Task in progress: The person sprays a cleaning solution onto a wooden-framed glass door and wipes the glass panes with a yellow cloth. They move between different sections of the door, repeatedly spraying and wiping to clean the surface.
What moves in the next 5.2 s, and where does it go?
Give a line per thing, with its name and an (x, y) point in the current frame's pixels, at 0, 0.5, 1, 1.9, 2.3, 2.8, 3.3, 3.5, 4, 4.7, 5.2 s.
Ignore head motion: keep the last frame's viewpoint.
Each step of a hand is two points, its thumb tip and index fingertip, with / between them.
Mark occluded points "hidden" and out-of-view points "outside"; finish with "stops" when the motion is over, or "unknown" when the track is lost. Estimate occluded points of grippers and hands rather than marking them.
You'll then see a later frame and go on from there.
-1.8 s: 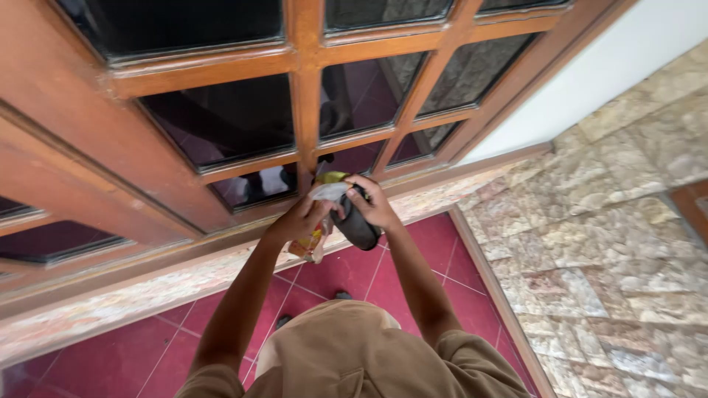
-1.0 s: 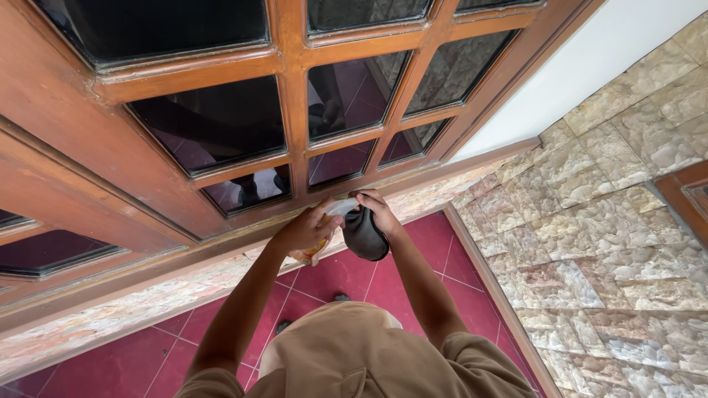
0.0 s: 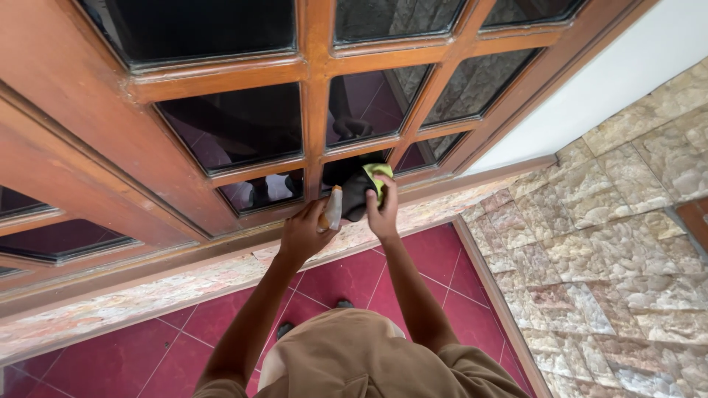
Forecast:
clear spray bottle with orange nozzle: (331, 211) (323, 222) (348, 220) (339, 232) (380, 215) (428, 183) (428, 183) (411, 190) (388, 202) (399, 185) (384, 197)
yellow and grey cloth: (365, 189) (360, 183) (373, 234) (360, 250) (398, 247) (458, 219) (456, 195) (451, 164) (437, 162) (416, 178) (419, 179)
left hand: (338, 223)/(332, 202) (332, 231)/(325, 212) (352, 231)/(356, 214) (354, 227)/(339, 233) (387, 230)/(381, 216) (430, 190)/(420, 179) (426, 193)/(423, 175) (416, 198)/(410, 181) (396, 197)/(397, 187) (405, 184)/(407, 177) (388, 187)/(392, 175)
right hand: (371, 188)/(376, 172) (372, 169)/(376, 154) (376, 201)/(359, 193) (373, 210)/(366, 210) (403, 208)/(395, 207) (463, 190)/(455, 190) (460, 175)/(452, 174) (455, 157)/(457, 145) (445, 149)/(456, 136) (411, 186)/(406, 170) (416, 180)/(419, 161)

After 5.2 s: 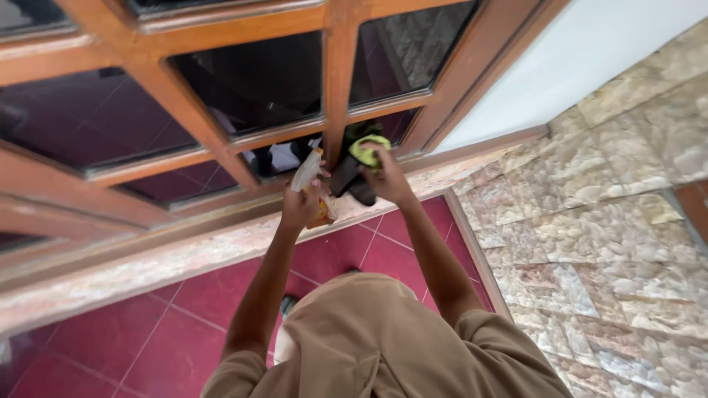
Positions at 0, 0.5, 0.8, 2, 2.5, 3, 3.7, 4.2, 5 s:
clear spray bottle with orange nozzle: (313, 188) (277, 188) (256, 214) (290, 189) (265, 202) (263, 217) (232, 252) (191, 231) (168, 253)
yellow and grey cloth: (361, 164) (314, 194) (290, 169) (314, 190) (281, 189) (286, 199) (270, 198) (200, 209) (202, 220)
left hand: (316, 177)/(324, 162) (289, 187)/(283, 181) (264, 212)/(265, 204) (295, 191)/(286, 174) (278, 207)/(267, 194) (276, 219)/(267, 206) (246, 251)/(236, 243) (203, 242)/(181, 226) (182, 259)/(166, 242)
right hand: (358, 165)/(360, 143) (323, 188)/(321, 172) (292, 174)/(290, 157) (322, 192)/(313, 170) (282, 185)/(263, 171) (291, 189)/(271, 181) (284, 183)/(275, 165) (210, 210)/(197, 189) (214, 209)/(207, 188)

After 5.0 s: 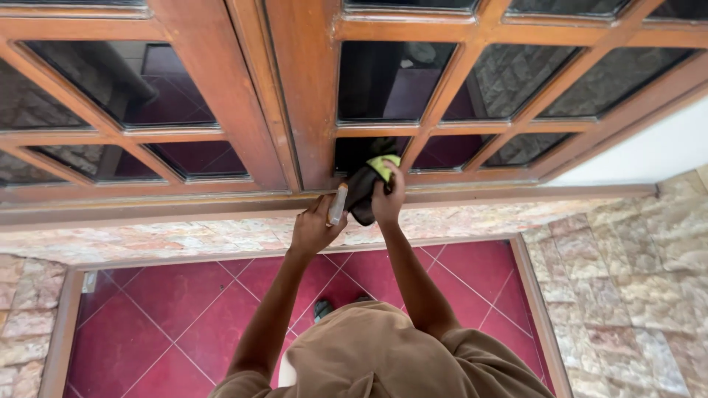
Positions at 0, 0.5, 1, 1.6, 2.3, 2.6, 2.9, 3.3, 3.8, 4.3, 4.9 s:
clear spray bottle with orange nozzle: (336, 207) (337, 203) (342, 209) (329, 196) (349, 189) (339, 195) (320, 201) (318, 202) (373, 194) (449, 194) (629, 276)
yellow and grey cloth: (371, 186) (377, 172) (362, 170) (342, 165) (367, 222) (357, 192) (344, 181) (338, 177) (391, 198) (447, 216) (622, 316)
left hand: (346, 214)/(336, 197) (348, 207)/(339, 194) (353, 213)/(344, 201) (341, 200)/(335, 188) (349, 201)/(346, 176) (342, 208)/(337, 181) (328, 212)/(322, 192) (326, 213)/(320, 192) (368, 202)/(372, 178) (445, 204)/(447, 181) (623, 289)/(640, 271)
right hand: (382, 180)/(387, 159) (393, 171)/(391, 153) (376, 163)/(365, 146) (351, 162)/(338, 146) (382, 221)/(375, 201) (371, 193)/(365, 171) (358, 179)/(354, 164) (351, 172)/(342, 160) (416, 187)/(411, 166) (459, 200)/(456, 183) (652, 334)/(676, 326)

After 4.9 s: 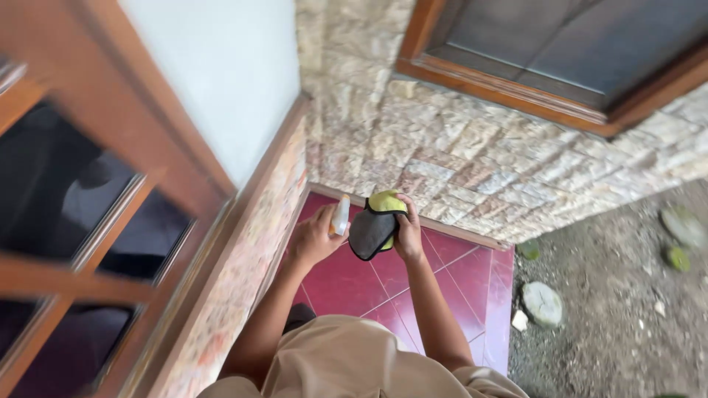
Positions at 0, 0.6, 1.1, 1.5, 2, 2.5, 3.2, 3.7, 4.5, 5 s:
clear spray bottle with orange nozzle: (340, 218) (423, 113) (472, 47) (525, 62) (605, 83) (531, 77) (427, 81) (432, 84) (562, 95) (615, 97)
yellow and grey cloth: (377, 223) (451, 106) (519, 28) (580, 58) (608, 97) (556, 90) (477, 53) (465, 43) (580, 109) (593, 114)
left hand: (348, 229)/(340, 208) (426, 124)/(425, 107) (478, 52)/(478, 41) (530, 70)/(531, 57) (594, 95)/(600, 75) (540, 84)/(535, 77) (436, 85)/(432, 82) (440, 89)/(438, 84) (567, 102)/(564, 93) (606, 107)/(613, 87)
right hand: (398, 212)/(399, 193) (470, 120)/(471, 100) (492, 32)/(520, 4) (569, 58)/(610, 38) (567, 112)/(604, 95) (527, 91)/(538, 72) (452, 50)/(459, 33) (442, 42)/(438, 20) (568, 116)/(590, 96) (557, 132)/(578, 115)

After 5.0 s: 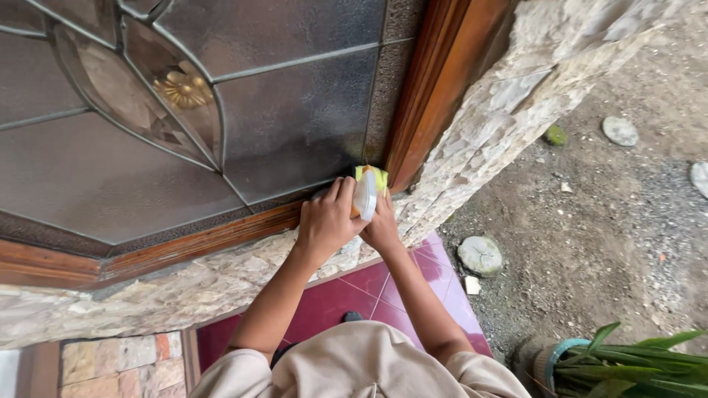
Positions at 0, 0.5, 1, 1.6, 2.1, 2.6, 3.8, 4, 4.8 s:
clear spray bottle with orange nozzle: (364, 196) (299, 235) (189, 270) (79, 324) (89, 330) (130, 313) (353, 225) (325, 253) (151, 316)
yellow and grey cloth: (373, 179) (338, 188) (290, 212) (249, 217) (223, 228) (177, 237) (374, 184) (356, 170) (191, 207)
left hand: (363, 212)/(353, 187) (313, 241)/(304, 224) (177, 255)/(203, 237) (67, 317)/(98, 285) (81, 321)/(103, 288) (127, 307)/(142, 280) (368, 228)/(359, 218) (338, 254)/(334, 249) (165, 316)/(162, 304)
right hand: (352, 217)/(357, 192) (341, 196)/(355, 172) (272, 225)/(261, 206) (232, 221)/(245, 189) (215, 240)/(203, 207) (170, 253)/(135, 234) (357, 222)/(361, 182) (326, 194)/(335, 150) (158, 224)/(138, 186)

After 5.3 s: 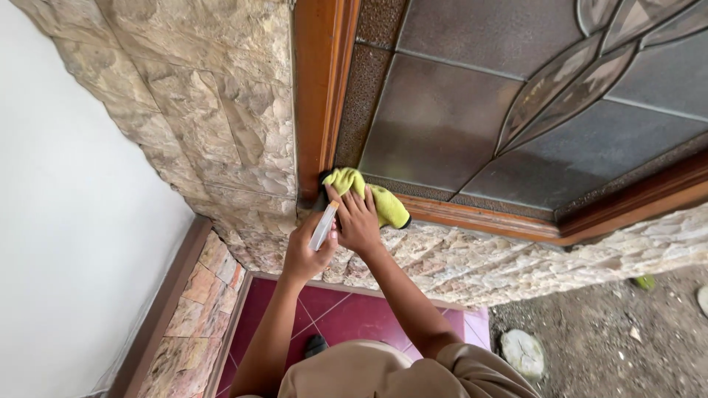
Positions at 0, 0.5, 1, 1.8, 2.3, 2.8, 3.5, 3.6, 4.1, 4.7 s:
clear spray bottle with orange nozzle: (323, 227) (341, 221) (451, 216) (556, 231) (483, 229) (409, 227) (313, 227) (325, 225) (412, 224) (569, 223)
yellow and grey cloth: (363, 196) (373, 170) (540, 208) (581, 206) (556, 200) (526, 183) (371, 161) (377, 172) (508, 200) (567, 210)
left hand: (334, 233)/(335, 223) (354, 227)/(354, 217) (459, 223)/(459, 218) (569, 236)/(560, 219) (492, 235)/(489, 220) (417, 233)/(416, 218) (324, 228)/(321, 217) (335, 226)/(335, 216) (421, 230)/(420, 217) (581, 232)/(573, 215)
right hand: (329, 219)/(327, 185) (359, 179)/(363, 148) (534, 215)/(584, 193) (549, 215)/(591, 195) (536, 199)/(585, 183) (515, 179)/(562, 166) (340, 172)/(336, 142) (351, 183)/(340, 159) (502, 206)/(539, 182) (528, 234)/(561, 207)

